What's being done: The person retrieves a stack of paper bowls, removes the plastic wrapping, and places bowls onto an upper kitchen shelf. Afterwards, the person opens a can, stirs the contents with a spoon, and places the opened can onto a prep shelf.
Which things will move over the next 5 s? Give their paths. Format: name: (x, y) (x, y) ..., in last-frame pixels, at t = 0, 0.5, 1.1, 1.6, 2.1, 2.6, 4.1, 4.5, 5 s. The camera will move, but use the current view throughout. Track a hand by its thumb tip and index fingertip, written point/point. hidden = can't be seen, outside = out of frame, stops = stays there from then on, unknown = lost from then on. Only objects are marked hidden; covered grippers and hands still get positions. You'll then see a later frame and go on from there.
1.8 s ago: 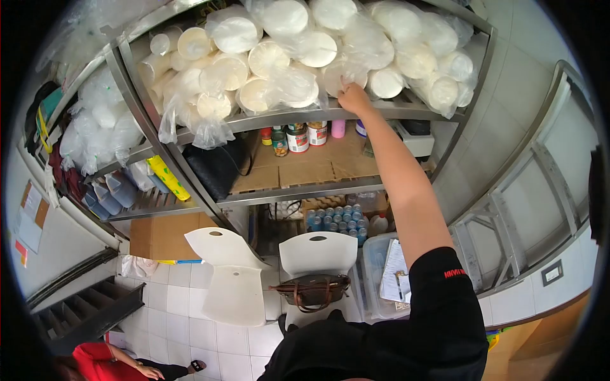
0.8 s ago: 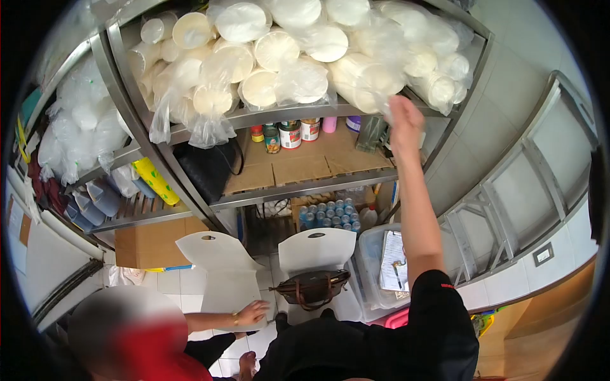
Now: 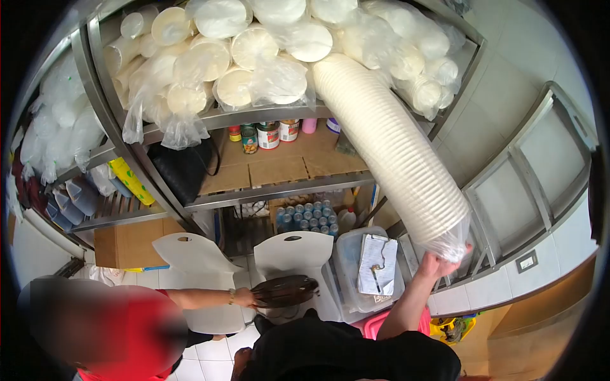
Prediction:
tall stack of white paper bowls: (393, 148) (401, 159) (399, 163) (387, 246) (404, 369) outside hidden hidden hidden
clear plastic sleeve: (400, 160) (405, 163) (404, 168) (387, 246) (404, 369) outside hidden hidden hidden
left hand: (249, 346)/(251, 348) (251, 352)/(254, 356) (310, 256)/(312, 247) (340, 197)/(367, 196) (397, 322)/(415, 315) (419, 376)/outside (548, 309)/(552, 299) (571, 285)/(574, 281) (575, 296)/(577, 290)
right hand: (471, 248)/(466, 227) (483, 243)/(473, 218) (464, 232)/(455, 214) (445, 339)/(439, 329) outside unknown

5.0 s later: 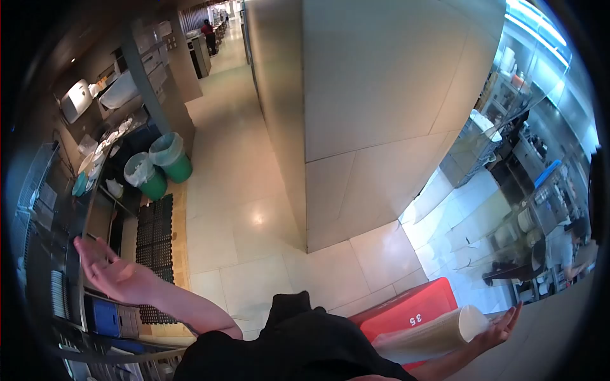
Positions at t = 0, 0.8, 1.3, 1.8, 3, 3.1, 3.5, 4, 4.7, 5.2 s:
tall stack of white paper bowls: (431, 337) (479, 213) (501, 190) (546, 206) (581, 240) (582, 237) stops
clear plastic sleeve: (438, 335) (480, 213) (503, 191) (549, 210) (582, 241) (583, 239) (586, 230) stops
left hand: (93, 269)/(79, 249) (451, 174)/(455, 164) (500, 185)/(501, 176) (518, 152)/(518, 153) (570, 249)/(574, 242) (573, 246)/(576, 238) (581, 235)/(582, 225) (588, 227)/(586, 228) stops
right hand: (513, 309)/(520, 302) (499, 201)/(500, 198) (515, 180)/(517, 179) (569, 216)/(573, 224) unknown

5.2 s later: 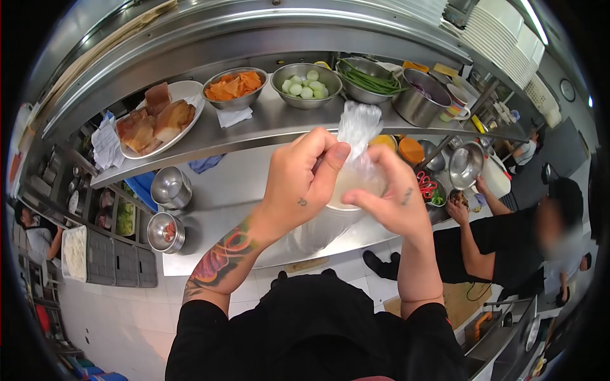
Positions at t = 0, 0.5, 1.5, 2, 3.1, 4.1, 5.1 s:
tall stack of white paper bowls: (335, 198) (364, 179) (336, 196) (312, 210) (330, 176) (331, 115) (551, 107)
clear plastic sleeve: (353, 152) (363, 156) (349, 150) hidden (325, 244) hidden (318, 248)
left hand: (349, 153)/(336, 154) (385, 191)/(368, 178) (290, 160)/(295, 153) (285, 244)/(281, 230) (327, 245)/(299, 194) (368, 236)/(305, 164) (495, 77)/(486, 73)
right hand: (347, 187)/(366, 169) (377, 152)/(375, 129) (382, 160)/(371, 150) (338, 228)/(338, 225) (333, 239)/(343, 195) (398, 208)/(370, 187) unknown

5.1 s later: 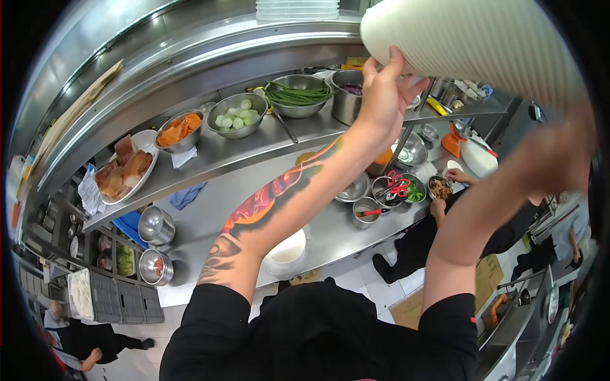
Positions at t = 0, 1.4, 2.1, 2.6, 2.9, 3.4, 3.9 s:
tall stack of white paper bowls: (467, 43) hidden hidden hidden hidden (369, 0) (369, 0)
short stack of white paper bowls: (285, 250) (285, 250) (287, 243) (287, 228) (284, 215) (467, 117) (538, 39)
clear plastic sleeve: (286, 267) (286, 267) (293, 267) (291, 264) (288, 263) (296, 235) (296, 235)
left hand: (397, 44)/(400, 46) (249, 266)/(242, 250) (286, 270)/(270, 247) (282, 252)/(265, 223) (286, 255)/(278, 233) (311, 248)/(278, 183) (322, 227)/(306, 165)

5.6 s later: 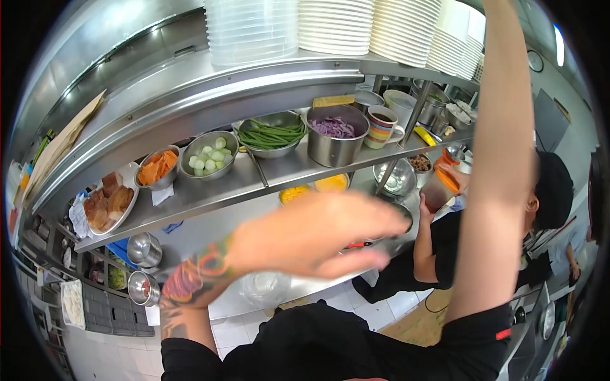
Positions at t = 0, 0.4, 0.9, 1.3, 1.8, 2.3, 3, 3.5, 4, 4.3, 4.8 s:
clear plastic sleeve: (265, 288) (265, 288) (247, 289) (207, 320) (207, 334) (174, 365) (155, 377) outside outside outside outside
left hand: (362, 278)/(387, 248) (265, 311)/(265, 300) (261, 311)/(245, 285) (240, 314)/(241, 300) (249, 340)/(242, 322) (213, 354)/(202, 344) (176, 379)/(174, 379) outside outside outside outside

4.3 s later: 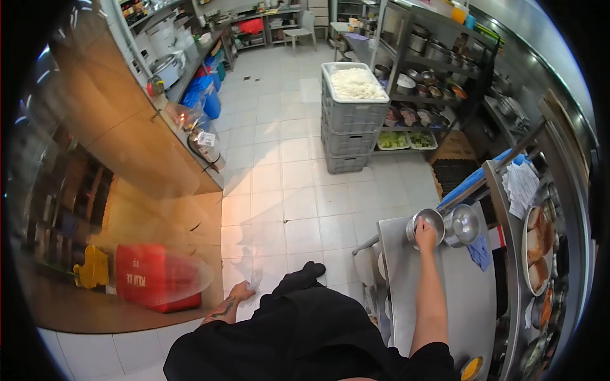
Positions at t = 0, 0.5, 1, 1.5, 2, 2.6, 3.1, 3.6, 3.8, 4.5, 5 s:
clear plastic sleeve: (254, 283) (276, 224) (312, 239) (319, 355) outside outside outside outside outside outside hidden
reddish meat scraps: (422, 223) (434, 237) outside outside outside hidden hidden hidden hidden hidden hidden
left hand: (255, 290)/(249, 283) (273, 234)/(272, 226) (311, 242)/(315, 235) (316, 349)/(330, 346) outside outside outside outside outside outside unknown
right hand: (421, 216)/(420, 224) (440, 227)/(433, 234) outside outside outside outside unknown

